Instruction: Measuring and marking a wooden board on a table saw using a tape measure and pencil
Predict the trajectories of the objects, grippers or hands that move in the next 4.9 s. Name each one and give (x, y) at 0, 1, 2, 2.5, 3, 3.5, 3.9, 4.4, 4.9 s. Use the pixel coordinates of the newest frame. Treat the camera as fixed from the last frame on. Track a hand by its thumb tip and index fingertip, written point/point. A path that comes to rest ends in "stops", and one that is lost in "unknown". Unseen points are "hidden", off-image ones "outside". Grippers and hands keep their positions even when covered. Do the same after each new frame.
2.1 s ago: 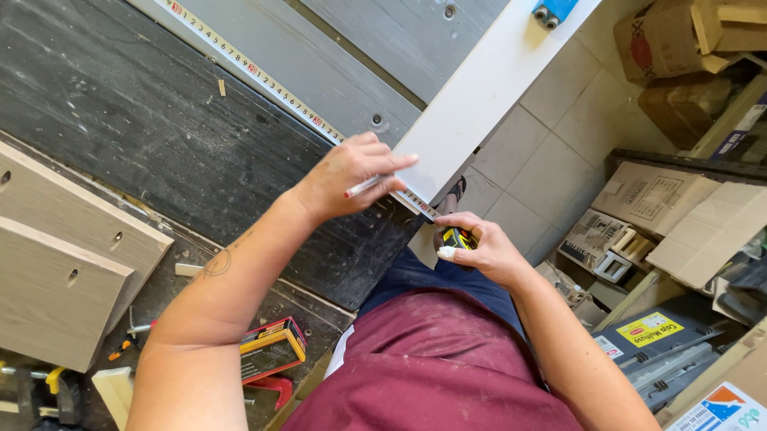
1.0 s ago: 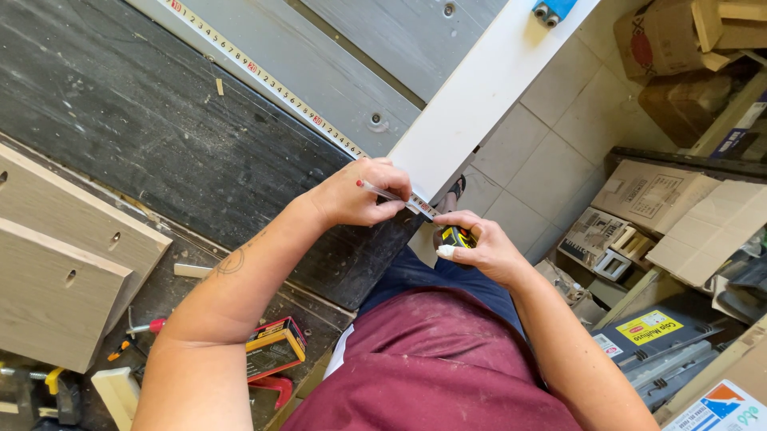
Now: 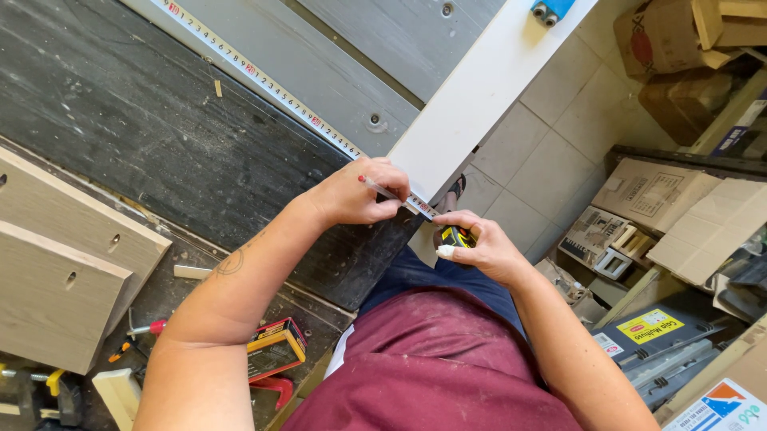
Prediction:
yellow and black tape measure: (454, 239) (456, 236) (464, 226) (465, 226) (457, 243) (427, 250) (419, 239) (334, 182) (271, 176)
silver pencil with red end: (379, 188) (381, 188) (358, 167) (357, 166) (333, 181) (387, 245) (379, 232) (308, 199) (245, 168)
left hand: (400, 205)/(400, 201) (401, 203)/(399, 199) (378, 182)/(375, 180) (381, 183)/(380, 181) (358, 176)/(347, 170) (407, 234)/(403, 229) (404, 229)/(406, 209) (336, 186)/(313, 165) (273, 174)/(243, 180)
right hand: (441, 257)/(434, 222) (442, 252)/(437, 217) (448, 241)/(445, 206) (449, 240)/(446, 205) (438, 265)/(432, 223) (413, 282)/(412, 216) (399, 268)/(408, 204) (391, 249)/(399, 212) (627, 172)/(621, 165)

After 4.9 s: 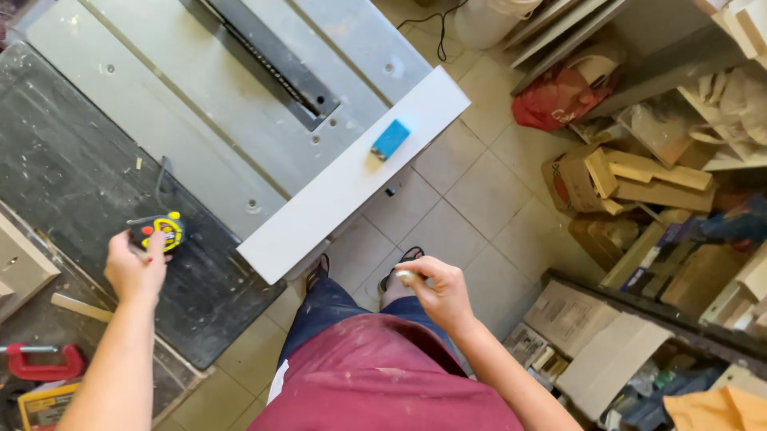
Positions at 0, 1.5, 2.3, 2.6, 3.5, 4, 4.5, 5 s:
yellow and black tape measure: (159, 232) (171, 220) stops
silver pencil with red end: (139, 223) (409, 129) (423, 115) (423, 115) (412, 114) (433, 112) (442, 109) (441, 108)
blue pocket-hole jig block: (389, 140) (421, 135) (436, 107) (437, 108) (427, 95) (444, 103) (452, 102) (452, 102)
left hand: (160, 231)/(137, 232) (411, 140)/(414, 119) (439, 123)/(424, 97) (440, 121)/(424, 98) (426, 100)/(403, 92) (448, 117)/(436, 92) (457, 117)/(445, 88) (454, 115)/(444, 87)
right hand: (402, 274)/(398, 267) (495, 106)/(482, 93) (472, 110)/(461, 82) (473, 113)/(460, 84) (466, 132)/(448, 101) (476, 111)/(474, 87) (473, 108)/(467, 88) (472, 111)/(466, 92)

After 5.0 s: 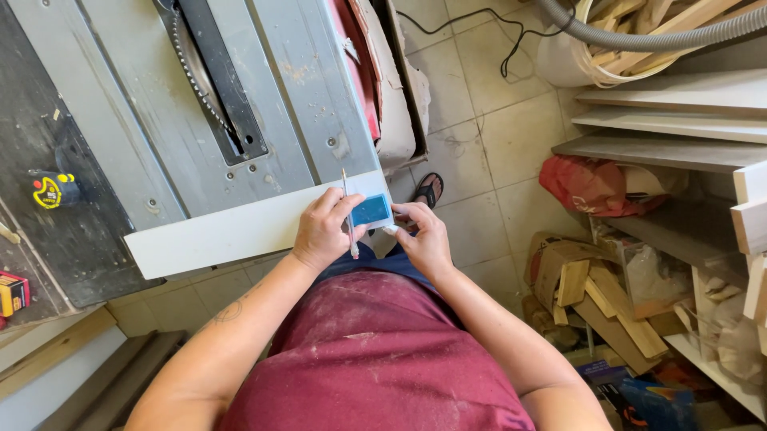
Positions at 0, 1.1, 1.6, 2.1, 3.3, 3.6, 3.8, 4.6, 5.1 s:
yellow and black tape measure: (53, 190) (53, 190) (55, 188) (40, 200) (268, 306) (314, 298) (329, 301) (173, 304) (180, 280)
silver pencil with red end: (350, 215) (323, 220) (51, 194) (31, 203) (243, 291) (291, 284) (303, 282) (181, 295) (191, 272)
blue pocket-hole jig block: (369, 211) (342, 215) (336, 213) (282, 211) stops
left hand: (364, 225)/(362, 198) (342, 232)/(332, 204) (94, 180)/(38, 183) (56, 193)/(26, 191) (256, 277)/(278, 265) (311, 272)/(322, 262) (332, 280)/(319, 259) (200, 283)/(193, 287) (202, 259)/(195, 272)
right hand: (387, 229)/(392, 206) (402, 221)/(403, 206) (352, 232)/(336, 197) (285, 223)/(272, 192) (281, 318)/(288, 291) (327, 314)/(345, 305) (349, 303)/(366, 297) (516, 195)/(531, 191) (595, 170)/(601, 169)

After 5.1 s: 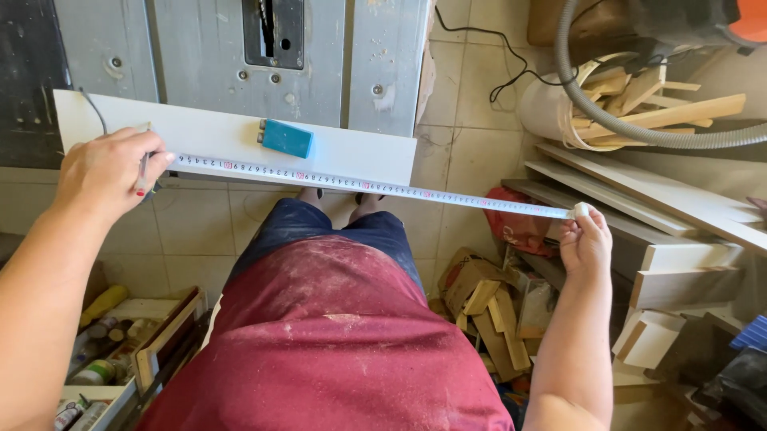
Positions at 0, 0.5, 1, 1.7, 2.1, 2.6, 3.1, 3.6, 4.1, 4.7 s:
yellow and black tape measure: (134, 170) (129, 161) (144, 203) (165, 195) (170, 187) (192, 175) (201, 171) (215, 180) (217, 172) (215, 160)
silver pencil with red end: (144, 165) (143, 161) (162, 183) (177, 175) (206, 171) (214, 166) (226, 173) (235, 183) (241, 177) (238, 174)
left hand: (165, 155)/(149, 167) (163, 152)/(149, 163) (183, 185)/(181, 192) (206, 171)/(170, 188) (225, 172)/(216, 172) (233, 168)/(221, 165) (241, 169)/(229, 174) (250, 180)/(237, 183) (257, 173)/(244, 177) (256, 170)/(241, 174)
right hand: (578, 208)/(582, 209) (446, 198)/(441, 194) (496, 178)/(491, 182) (436, 172)/(431, 181) (436, 171)/(428, 174) (470, 179)/(461, 180) (432, 186)/(427, 190) (426, 188)/(433, 186) (434, 187)/(436, 185) (372, 194)/(357, 183)

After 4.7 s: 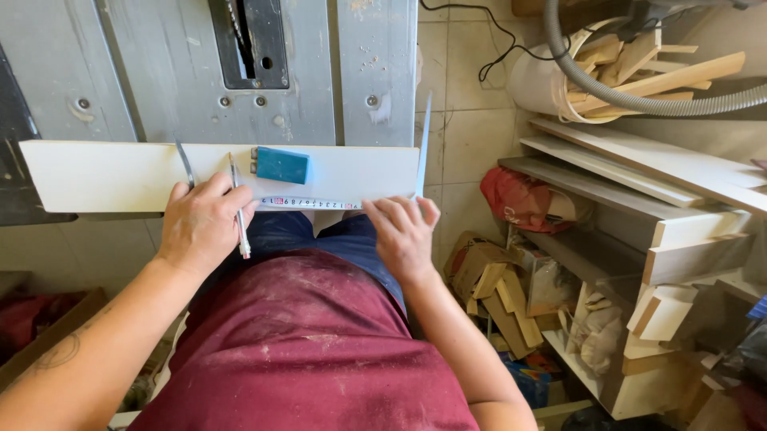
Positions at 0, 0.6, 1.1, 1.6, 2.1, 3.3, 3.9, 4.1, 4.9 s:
yellow and black tape measure: (216, 208) (202, 212) (212, 212) (207, 204) (234, 202) (329, 223) (337, 216) (338, 215) (245, 191)
silver pencil with red end: (238, 208) (226, 208) (233, 210) (230, 203) (244, 185) (201, 128) (342, 212) (349, 198) (259, 200)
blue pocket-hole jig block: (280, 165) (280, 165) (280, 165) (280, 165) (280, 165) (195, 102) (131, 95) stops
left hand: (256, 201)/(241, 207) (244, 201)/(228, 207) (251, 203)/(237, 210) (246, 201)/(234, 201) (271, 203)/(253, 179) (198, 116)/(186, 94) (352, 222)/(348, 207) (361, 206)/(352, 193) (275, 196)/(273, 182)
right hand: (382, 215)/(365, 206) (422, 218)/(410, 209) (380, 237)/(395, 206) (349, 238)/(366, 201) (346, 238)/(364, 200) (348, 238)/(364, 197) (352, 236)/(368, 192) (355, 233)/(370, 188) (358, 227)/(378, 180)

